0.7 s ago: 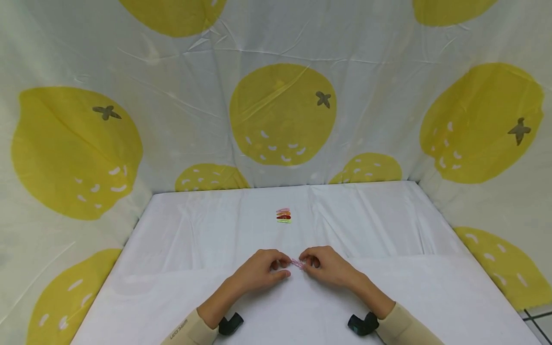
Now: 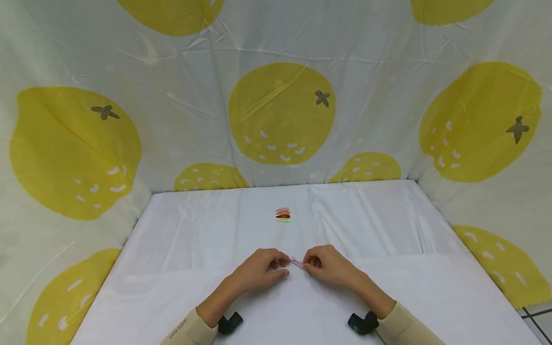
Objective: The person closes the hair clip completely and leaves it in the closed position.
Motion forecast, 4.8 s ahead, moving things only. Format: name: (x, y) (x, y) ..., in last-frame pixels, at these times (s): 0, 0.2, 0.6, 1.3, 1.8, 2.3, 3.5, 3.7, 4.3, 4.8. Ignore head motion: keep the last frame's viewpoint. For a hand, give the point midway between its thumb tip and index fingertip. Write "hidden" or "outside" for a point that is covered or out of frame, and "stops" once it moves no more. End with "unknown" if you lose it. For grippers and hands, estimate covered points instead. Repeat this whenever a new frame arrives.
pale pink snap hair clip: (298, 263) (297, 263) (297, 260) (295, 246) (289, 236) (288, 230) (287, 223) (287, 223) (288, 219) (287, 218)
left hand: (283, 269) (283, 269) (283, 266) (288, 253) (284, 242) (283, 234) (278, 226) (279, 227) (281, 219) (278, 221)
right hand: (299, 269) (299, 268) (300, 264) (295, 251) (289, 241) (285, 233) (283, 226) (283, 226) (285, 220) (285, 221)

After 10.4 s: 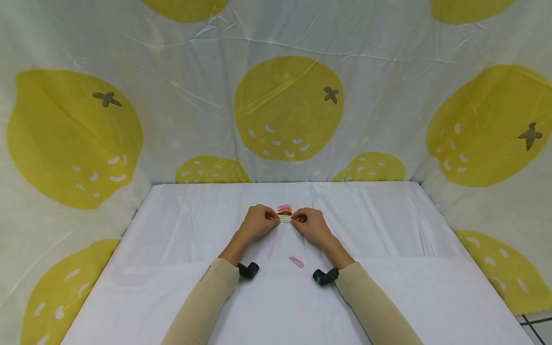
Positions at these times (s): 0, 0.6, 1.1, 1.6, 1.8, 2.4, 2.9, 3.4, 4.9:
left hand: (273, 221) (273, 223) (272, 224) (271, 225) (271, 226) (266, 233) (267, 241) (269, 248) (279, 262)
right hand: (286, 221) (287, 221) (288, 221) (292, 222) (294, 224) (299, 233) (303, 241) (303, 248) (290, 274)

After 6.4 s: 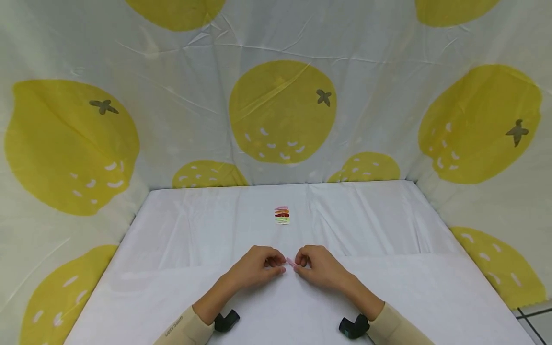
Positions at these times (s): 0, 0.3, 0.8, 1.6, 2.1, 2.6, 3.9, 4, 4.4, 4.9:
pink snap hair clip: (292, 264) (293, 262) (294, 252) (287, 235) (287, 227) (287, 222) (285, 219) stops
left hand: (279, 269) (279, 268) (279, 260) (277, 236) (278, 230) (278, 225) stops
right hand: (291, 269) (291, 268) (293, 256) (285, 238) (285, 229) (284, 225) (285, 221) stops

